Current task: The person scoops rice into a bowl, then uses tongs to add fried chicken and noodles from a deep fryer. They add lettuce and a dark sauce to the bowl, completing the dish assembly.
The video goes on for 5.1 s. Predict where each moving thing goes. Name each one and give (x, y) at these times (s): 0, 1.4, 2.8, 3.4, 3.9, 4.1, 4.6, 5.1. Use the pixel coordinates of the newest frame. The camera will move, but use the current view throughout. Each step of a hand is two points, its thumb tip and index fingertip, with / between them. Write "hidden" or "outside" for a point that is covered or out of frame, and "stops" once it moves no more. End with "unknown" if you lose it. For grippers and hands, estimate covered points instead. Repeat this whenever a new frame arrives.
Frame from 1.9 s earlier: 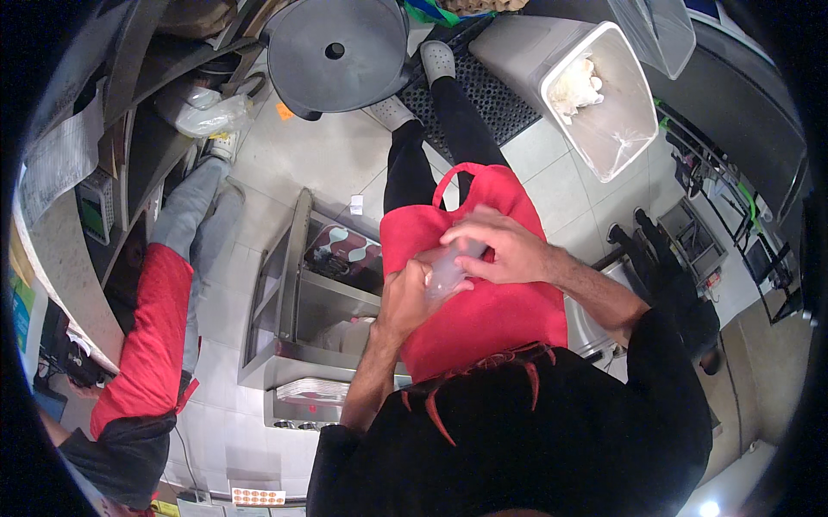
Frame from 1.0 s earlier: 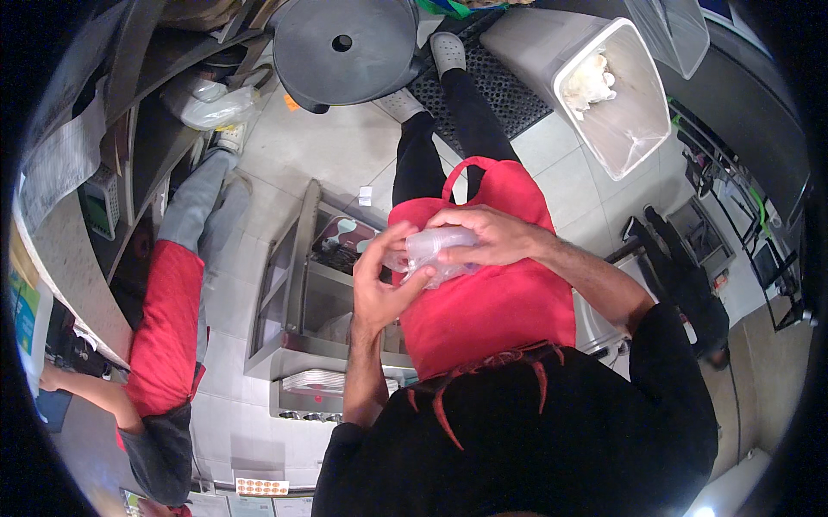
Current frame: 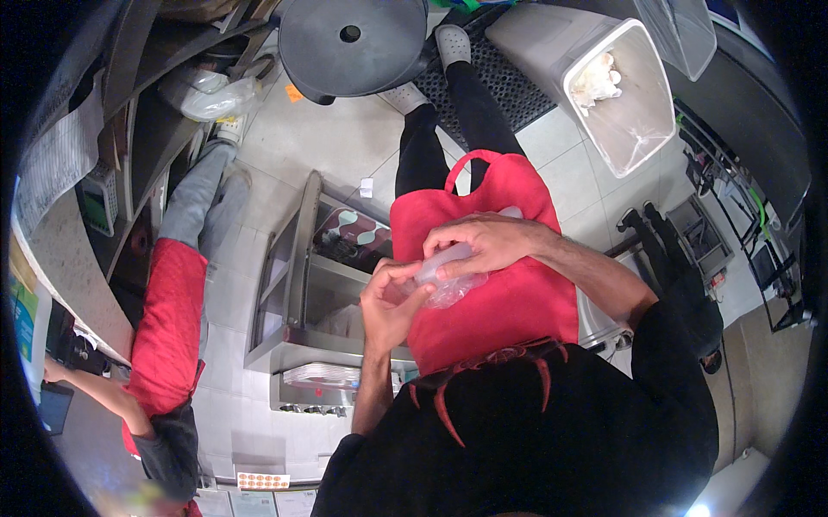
clear plastic sleeve of sauce cups: (452, 271) (400, 37) hidden hidden hidden hidden hidden hidden
small clear sauce cup with lid: (399, 290) (335, 298) (537, 365) (514, 383) (507, 389) (496, 386) (441, 383) (433, 386)
red plastic scoop: hidden hidden (446, 414) (437, 392) (430, 376) (434, 372) (431, 391) (434, 401)
left hand: (433, 288)/(420, 266) (324, 283)/(350, 275) (540, 368)/(536, 364) (515, 386)/(512, 383) (509, 391)/(511, 389) (492, 388)/(495, 385) (442, 385)/(443, 382) (434, 388)/(435, 386)
right hand: (444, 277)/(437, 258) (401, 3)/outside (447, 381)/(444, 375) (438, 390)/(436, 389) (429, 379)/(427, 376) (434, 375)/(431, 371) (433, 394)/(431, 390) (439, 400)/(436, 400)

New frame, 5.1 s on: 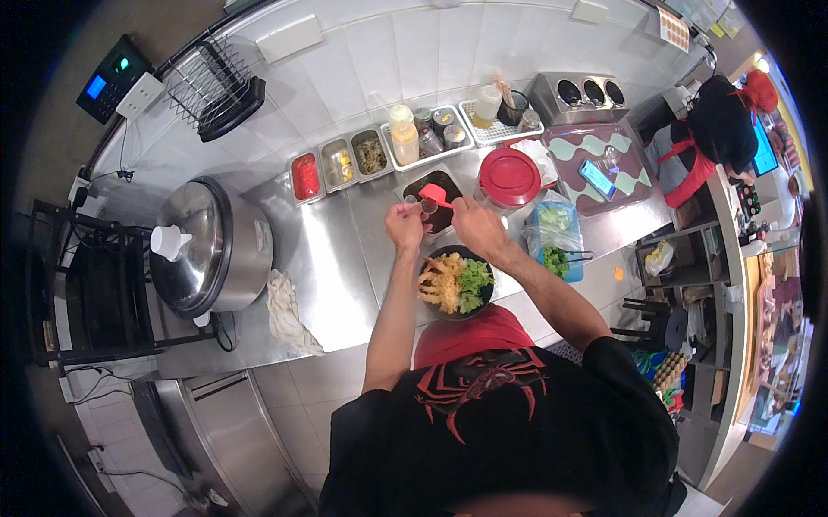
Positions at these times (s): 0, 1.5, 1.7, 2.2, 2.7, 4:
small clear sauce cup with lid: (427, 207) (422, 204) (423, 205) (412, 209) (415, 207) (377, 280)
red plastic scoop: (436, 195) (430, 195) (429, 195) (447, 200) (436, 197) (448, 208)
left hand: (418, 204)/(413, 207) (413, 203)/(409, 206) (413, 204)/(409, 206) (402, 210)/(397, 212) (404, 207)/(399, 210) (368, 280)/(365, 283)
right hand: (460, 216)/(462, 211) (452, 216)/(454, 209) (452, 220)/(453, 211) (458, 209)/(460, 207) (457, 210)/(457, 207) (388, 285)/(380, 273)

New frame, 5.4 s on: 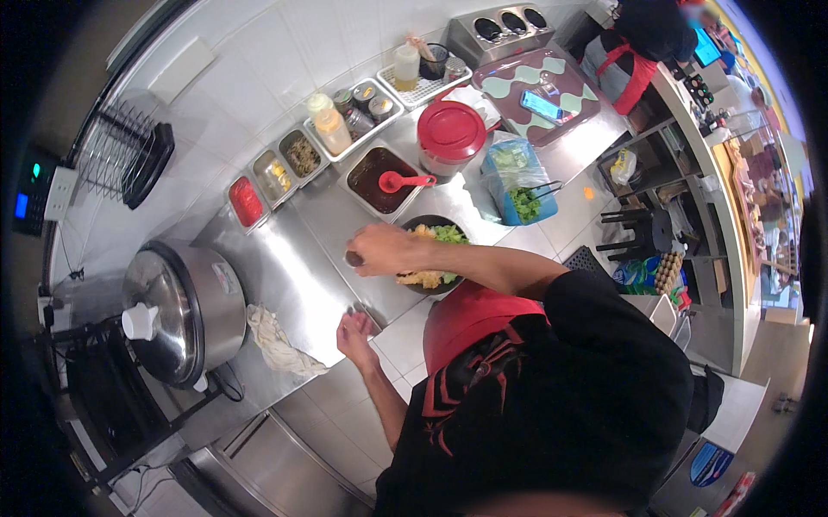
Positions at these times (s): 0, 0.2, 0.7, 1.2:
small clear sauce cup with lid: (354, 257) (463, 185) (529, 127) (532, 126)
left hand: (345, 317)/(347, 314) (388, 326)/(387, 320) (431, 306)/(427, 301) (436, 301)/(430, 292)
right hand: (363, 267)/(361, 254) (459, 204)/(460, 186) (521, 134)/(528, 129) (555, 118)/(556, 112)

